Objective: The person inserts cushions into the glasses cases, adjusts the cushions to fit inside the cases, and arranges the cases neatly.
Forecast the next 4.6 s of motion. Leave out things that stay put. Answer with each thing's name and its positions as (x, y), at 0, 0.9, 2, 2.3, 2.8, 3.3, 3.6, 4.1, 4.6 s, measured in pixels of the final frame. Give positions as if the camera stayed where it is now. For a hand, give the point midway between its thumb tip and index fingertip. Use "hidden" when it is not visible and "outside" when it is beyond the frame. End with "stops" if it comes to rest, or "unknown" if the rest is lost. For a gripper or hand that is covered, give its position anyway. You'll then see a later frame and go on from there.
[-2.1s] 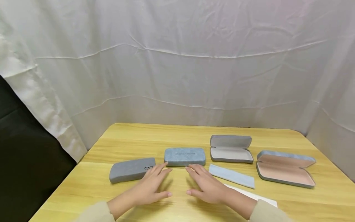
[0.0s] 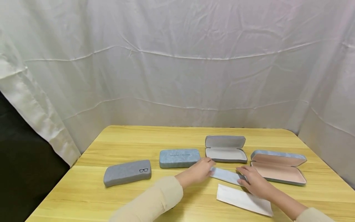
light blue cloth cushion: (226, 176) (228, 176) (228, 156) (226, 153) stops
left hand: (215, 168) (213, 170) (212, 154) (211, 150) (211, 148) (213, 149) (211, 149) (208, 150) (208, 148)
right hand: (237, 175) (240, 178) (246, 157) (244, 152) (242, 150) (244, 151) (244, 152) (241, 156) (246, 148)

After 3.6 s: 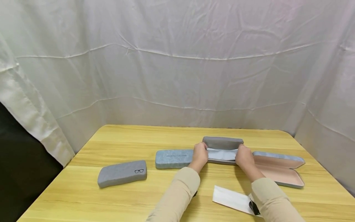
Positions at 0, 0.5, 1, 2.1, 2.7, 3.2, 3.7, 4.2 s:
gray glasses case: (223, 148) (223, 148) (223, 148) (223, 150) (223, 151) (222, 154) (224, 158) (223, 162)
left hand: (208, 150) (205, 151) (205, 149) (208, 148) (208, 150) (207, 153) (208, 157) (207, 162)
right hand: (241, 153) (238, 157) (243, 150) (240, 149) (239, 151) (241, 154) (242, 157) (244, 161)

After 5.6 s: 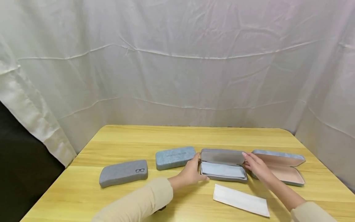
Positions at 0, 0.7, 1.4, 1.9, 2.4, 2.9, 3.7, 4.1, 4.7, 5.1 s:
right hand: (246, 152) (240, 153) (238, 156) (239, 156) (238, 158) (237, 160) (237, 162) (237, 162) (236, 167) (236, 166)

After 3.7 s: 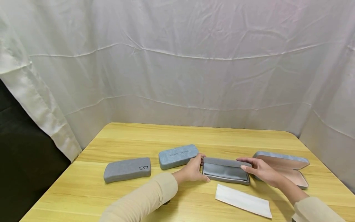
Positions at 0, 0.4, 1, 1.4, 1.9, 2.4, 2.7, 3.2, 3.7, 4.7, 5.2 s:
gray glasses case: (226, 170) (225, 170) (227, 170) (226, 170) (226, 170) (225, 170) (225, 170) (226, 165) (227, 163) stops
left hand: (210, 167) (210, 167) (211, 167) (211, 167) (210, 167) (210, 167) (210, 166) (211, 163) (211, 160) (208, 168) (216, 187)
right hand: (240, 162) (240, 162) (239, 167) (239, 167) (239, 168) (238, 170) (237, 171) (236, 165) (236, 163) (245, 180) (256, 196)

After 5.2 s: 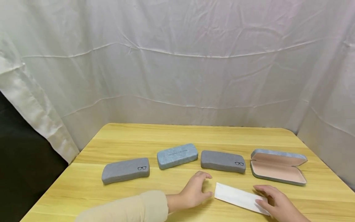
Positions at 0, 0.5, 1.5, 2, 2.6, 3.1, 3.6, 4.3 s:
white cloth cushion: (241, 199) (242, 198) (243, 199) (246, 191) (254, 182) (265, 175) (272, 172) (280, 170)
left hand: (214, 186) (224, 187) (223, 189) (226, 180) (232, 172) (242, 167) (250, 164) (258, 162)
right hand: (255, 194) (256, 194) (259, 201) (263, 192) (272, 182) (283, 176) (290, 171) (300, 170)

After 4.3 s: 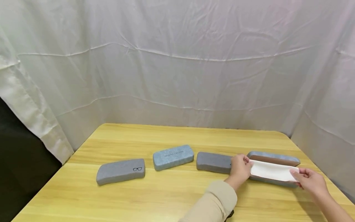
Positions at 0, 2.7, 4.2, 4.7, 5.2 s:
white cloth cushion: (273, 171) (277, 187) stops
blue glasses case with pink lining: (274, 163) (273, 169) (276, 180) (275, 184) (270, 186)
left hand: (253, 164) (256, 169) (256, 179) (252, 183) (247, 185)
right hand: (293, 172) (298, 162) unknown

